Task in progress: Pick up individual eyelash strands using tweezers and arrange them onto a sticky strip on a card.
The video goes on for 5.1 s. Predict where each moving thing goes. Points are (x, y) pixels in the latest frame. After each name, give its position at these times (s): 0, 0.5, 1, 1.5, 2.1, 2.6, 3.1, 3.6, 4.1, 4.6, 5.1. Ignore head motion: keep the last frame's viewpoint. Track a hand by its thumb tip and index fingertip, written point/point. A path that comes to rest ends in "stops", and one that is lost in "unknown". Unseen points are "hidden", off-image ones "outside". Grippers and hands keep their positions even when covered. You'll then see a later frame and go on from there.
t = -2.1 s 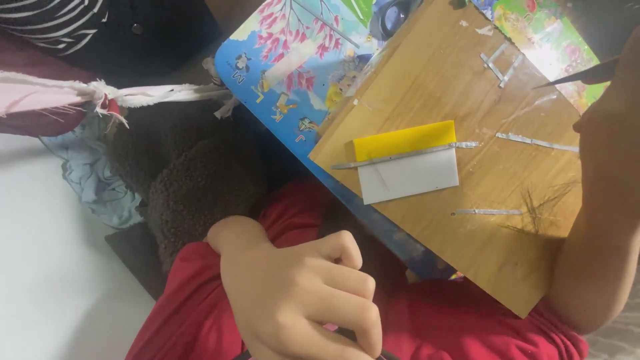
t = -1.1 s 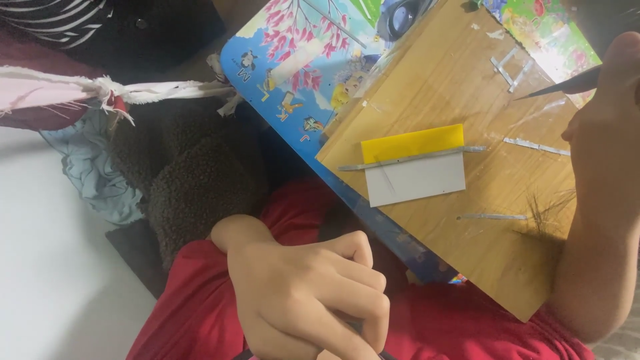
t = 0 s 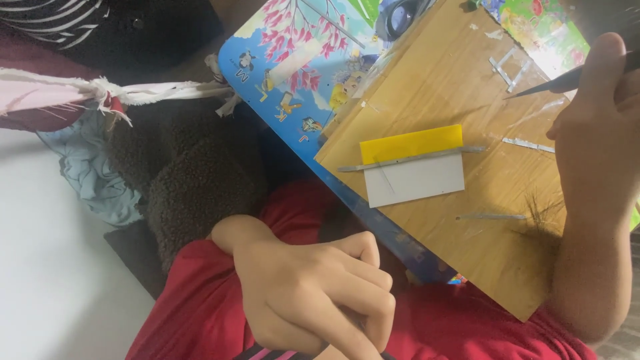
black tweezers: (572, 80) (580, 85) (587, 89) (586, 88) (586, 80) (577, 81) (576, 80) (567, 96) (547, 128) (517, 176) (508, 181)
left hand: (345, 350)/outside (341, 339)/outside (331, 322)/(397, 340) (332, 350)/(406, 351) (361, 235)/(378, 238) (380, 258)/(359, 227) (372, 259)/(356, 227) (376, 228)/(371, 214) (373, 207)/(375, 199) (344, 202)/(366, 199) (337, 201)/(362, 197)

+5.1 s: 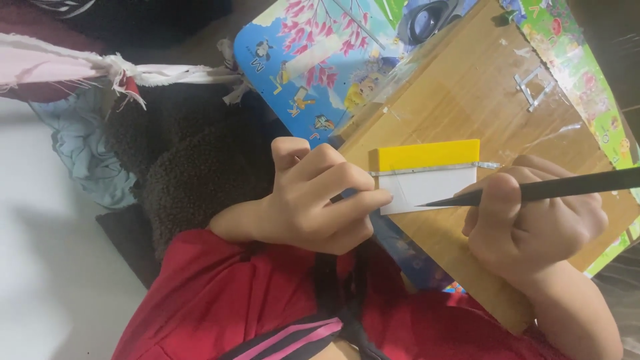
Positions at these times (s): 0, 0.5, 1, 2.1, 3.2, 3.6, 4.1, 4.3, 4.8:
black tweezers: (530, 191) (527, 185) (527, 179) (526, 174) (527, 174) (527, 173) (527, 177) (527, 178) (529, 198)
left hand: (355, 196)/(381, 195) (366, 196)/(386, 192) (365, 196)/(386, 190) (364, 195)/(385, 184) stops
right hand: (515, 173)/(481, 224) (506, 168)/(488, 214) (500, 168)/(492, 207) (498, 168)/(495, 208) (503, 165)/(494, 202) (499, 168)/(491, 203) (504, 167)/(490, 205) (502, 168)/(494, 206) (528, 181)/(496, 223)

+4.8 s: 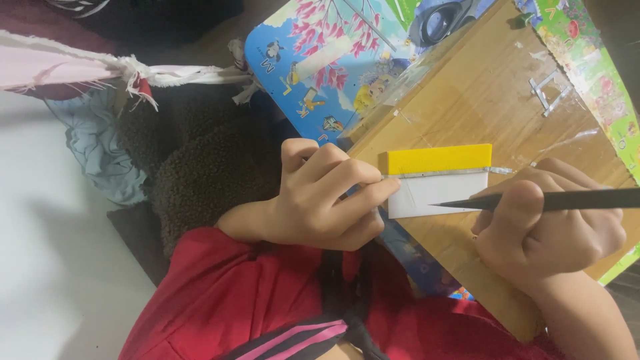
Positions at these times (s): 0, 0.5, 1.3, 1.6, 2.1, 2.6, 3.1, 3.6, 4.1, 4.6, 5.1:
black tweezers: (536, 201) (533, 194) (532, 191) (533, 191) (533, 189) (532, 185) (533, 182) (534, 183) (533, 182) (532, 182) (537, 190)
left hand: (367, 193)/(391, 183) (368, 194)/(392, 183) (369, 193)/(395, 180) (366, 193)/(394, 180) (368, 193)/(395, 180) (370, 194)/(395, 181) (370, 192)/(395, 182) (366, 194)/(393, 184) (374, 196)/(398, 180) (386, 199)/(406, 174) (370, 206)/(401, 186)
right hand: (535, 183)/(501, 226) (523, 177)/(506, 219) (515, 175)/(504, 219) (516, 175)/(503, 218) (514, 173)/(495, 211) (513, 172)/(496, 210) (511, 170)/(497, 210) (510, 172)/(491, 208) (508, 173)/(494, 211) (505, 171)/(497, 209) (519, 178)/(494, 215)

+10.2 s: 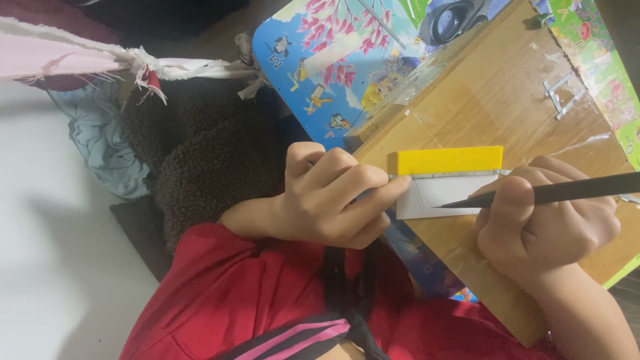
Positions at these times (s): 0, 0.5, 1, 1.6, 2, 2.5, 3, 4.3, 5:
left hand: (380, 198)/(405, 176) (380, 198)/(407, 175) (382, 195)/(411, 173) (390, 201)/(413, 170) (391, 197)/(413, 171) (386, 191)/(414, 168) (381, 191)/(419, 167) (378, 198)/(409, 173) (380, 204)/(422, 176)
right hand: (525, 180)/(509, 218) (521, 178)/(506, 215) (517, 175)/(502, 211) (514, 176)/(503, 213) (513, 176)/(503, 212) (519, 181)/(502, 211) (522, 184)/(492, 206) (527, 191)/(494, 193) (522, 202)/(484, 177)

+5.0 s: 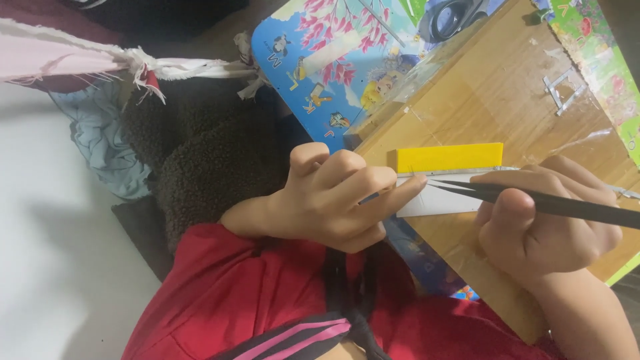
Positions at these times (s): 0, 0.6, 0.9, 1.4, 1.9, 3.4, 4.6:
black tweezers: (535, 201) (541, 192) (540, 193) (537, 196) (529, 217) (530, 214) (531, 223)
left hand: (377, 203)/(419, 175) (374, 224)/(409, 201) (377, 223)/(412, 199) (374, 222)/(402, 210) (364, 217)/(404, 205) (378, 219)/(406, 209) (388, 188)/(395, 184)
right hand: (519, 200)/(482, 175) (541, 190)/(501, 178) (538, 191)/(499, 177) (535, 193)/(497, 178) (481, 210)/(465, 191) (485, 202)/(467, 197) (489, 221)/(455, 204)

